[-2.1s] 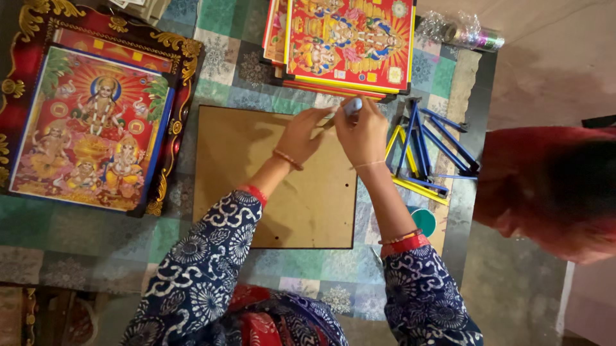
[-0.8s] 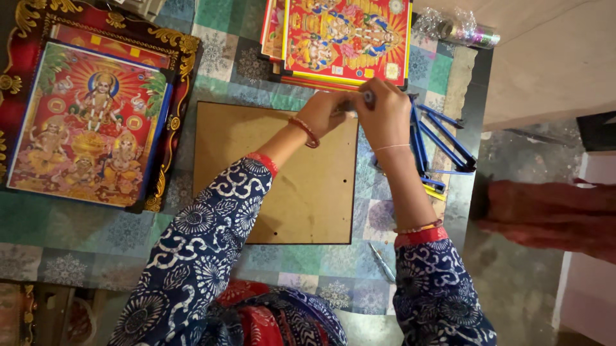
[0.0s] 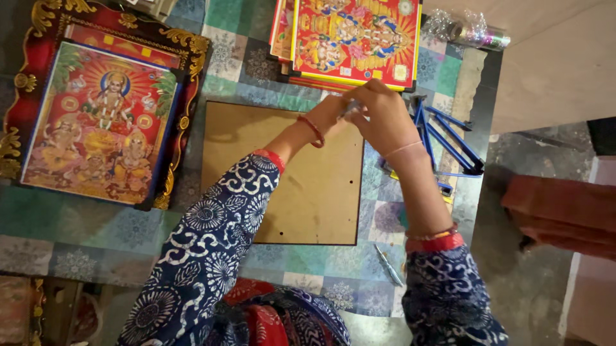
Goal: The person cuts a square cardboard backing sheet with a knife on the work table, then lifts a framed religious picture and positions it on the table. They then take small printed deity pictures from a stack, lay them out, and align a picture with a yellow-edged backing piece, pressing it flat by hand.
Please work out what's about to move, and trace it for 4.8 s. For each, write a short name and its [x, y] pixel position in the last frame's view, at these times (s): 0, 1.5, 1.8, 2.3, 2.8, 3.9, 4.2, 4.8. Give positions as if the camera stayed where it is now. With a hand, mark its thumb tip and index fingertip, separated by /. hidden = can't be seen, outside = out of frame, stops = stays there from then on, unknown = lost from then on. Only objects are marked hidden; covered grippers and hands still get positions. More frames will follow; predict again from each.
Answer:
blue-handled knife: [350, 109] [357, 106] [356, 102] [348, 98] [357, 102] [335, 115] [289, 106] [307, 116]
left hand: [356, 112]/[366, 106] [349, 115]/[355, 108] [353, 114]/[357, 105] [346, 109]/[352, 102] [352, 113]/[358, 107] [264, 154]/[252, 124] [273, 147]/[262, 114] [281, 149]/[273, 116]
right hand: [349, 117]/[347, 101] [354, 106]/[356, 95] [350, 95]/[358, 90] [347, 100]/[356, 96] [348, 100]/[354, 80] [343, 112]/[344, 107] [304, 120]/[302, 109] [314, 121]/[316, 120]

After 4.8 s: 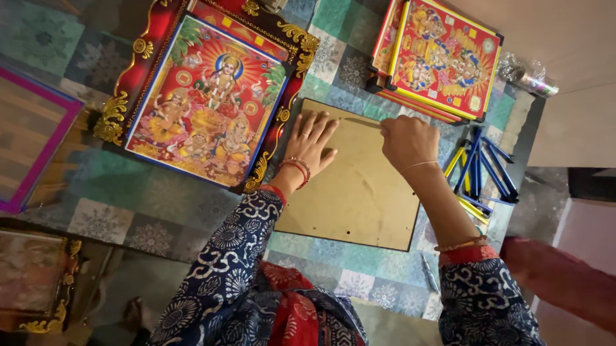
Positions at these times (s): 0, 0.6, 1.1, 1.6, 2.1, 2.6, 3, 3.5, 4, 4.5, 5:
blue-handled knife: [377, 125] [374, 124] [372, 122] [367, 118] [360, 117] [358, 114] [359, 114] [354, 116] [367, 200] [435, 213] [435, 213]
left hand: [335, 151]/[336, 119] [337, 151]/[338, 118] [337, 150]/[338, 117] [336, 151]/[337, 118] [336, 151]/[339, 118] [336, 151]/[338, 119] [337, 151]/[338, 118] [335, 151]/[336, 119] [316, 143]/[319, 113] [283, 156]/[276, 127] [275, 212]/[260, 187]
right hand: [385, 132]/[384, 131] [382, 129]/[384, 130] [380, 126]/[385, 124] [379, 123]/[381, 122] [374, 118]/[375, 117] [374, 113]/[377, 115] [376, 114]/[377, 116] [367, 116]/[360, 111] [359, 212]/[368, 208] [414, 268]/[428, 260] [420, 263]/[426, 259]

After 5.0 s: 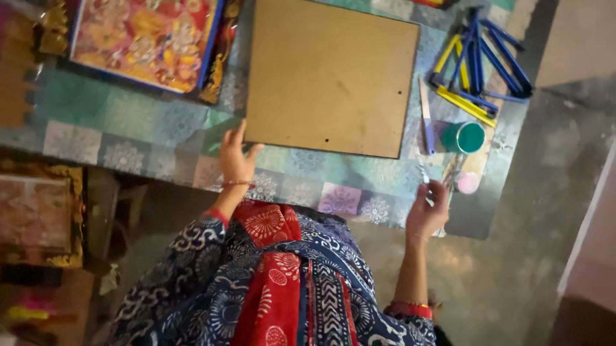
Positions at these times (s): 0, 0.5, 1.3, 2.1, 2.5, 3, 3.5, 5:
thin tester screwdriver: [424, 178] [319, 151] [311, 147] [309, 146] [309, 146] [311, 145] [310, 145] [315, 142]
left hand: [263, 146]/[243, 120] [292, 146]/[294, 127] [305, 158]/[312, 131] [306, 158]/[314, 132] [307, 157]/[314, 132] [307, 157]/[315, 131] [306, 157]/[315, 132] [294, 151]/[304, 133]
right hand: [421, 186]/[429, 182] [343, 151]/[345, 142] [340, 153]/[343, 145] [340, 150]/[343, 143] [339, 149]/[343, 143] [339, 148]/[343, 140] [337, 144]/[342, 141] [331, 141]/[335, 139]

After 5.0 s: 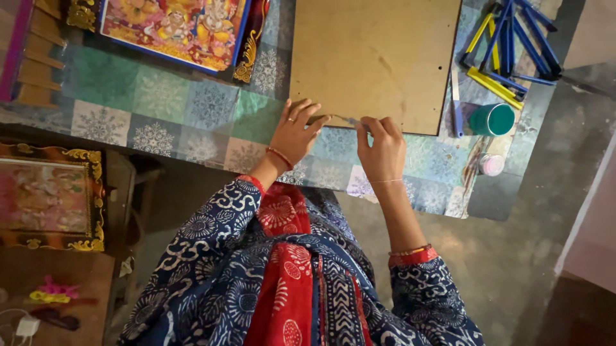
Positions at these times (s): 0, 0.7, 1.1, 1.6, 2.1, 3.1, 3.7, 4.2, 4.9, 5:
thin tester screwdriver: [355, 123] [354, 124] [353, 123] [354, 109] [351, 109] [347, 116] stops
left hand: [315, 134]/[327, 116] [316, 125]/[327, 114] [322, 123]/[329, 114] [348, 113]/[345, 110] [341, 112]/[345, 105] [325, 138]/[332, 118] [314, 140]/[317, 107] [320, 140]/[330, 112] stops
right hand: [359, 124]/[363, 122] [360, 126]/[364, 123] [359, 125]/[364, 122] [358, 115]/[357, 102] [356, 112]/[356, 104] [350, 119]/[355, 114] [359, 117]/[360, 117] [353, 118]/[363, 115] [362, 118]/[363, 118] [359, 118]/[359, 119]

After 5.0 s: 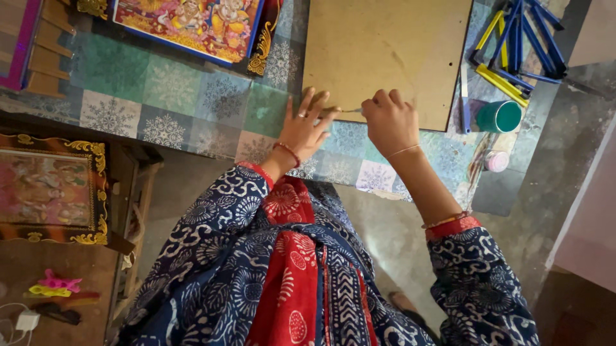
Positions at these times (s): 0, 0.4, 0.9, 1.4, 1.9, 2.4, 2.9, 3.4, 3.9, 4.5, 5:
right hand: [368, 113]/[368, 114] [365, 112]/[362, 111] [367, 113]/[364, 113] [365, 114]/[363, 112] [356, 106]/[366, 108] [364, 111]/[374, 107] [375, 110]/[372, 107] [377, 111]/[373, 111] [373, 110]/[371, 110] [372, 111]/[369, 112] [362, 109]/[368, 109]

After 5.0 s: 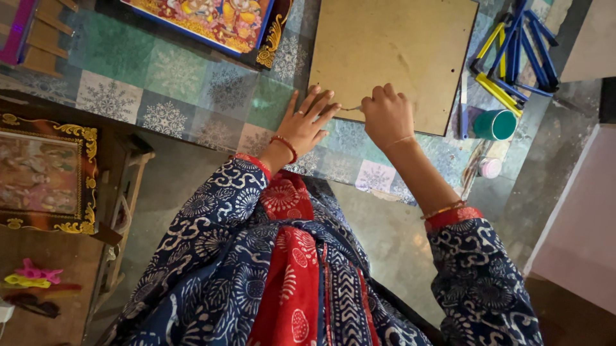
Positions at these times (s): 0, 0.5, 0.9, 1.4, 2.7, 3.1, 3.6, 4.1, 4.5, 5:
thin tester screwdriver: [360, 108] [357, 101] [356, 79] [367, 58] [359, 14] stops
left hand: [326, 133]/[339, 105] [311, 128]/[318, 98] [311, 132]/[316, 102] [315, 111]/[318, 82] [343, 88]/[338, 46] [344, 87]/[338, 45] [344, 87]/[339, 45] [341, 72]/[339, 42] [343, 53]/[341, 15] [342, 49]/[338, 10]
right hand: [364, 110]/[369, 110] [361, 104]/[367, 105] [357, 83]/[356, 78] [366, 60]/[368, 53] [368, 17]/[366, 13] [368, 15]/[365, 12] [367, 17]/[365, 11] [364, 13]/[366, 12] [368, 14]/[366, 13] [367, 18]/[365, 16]

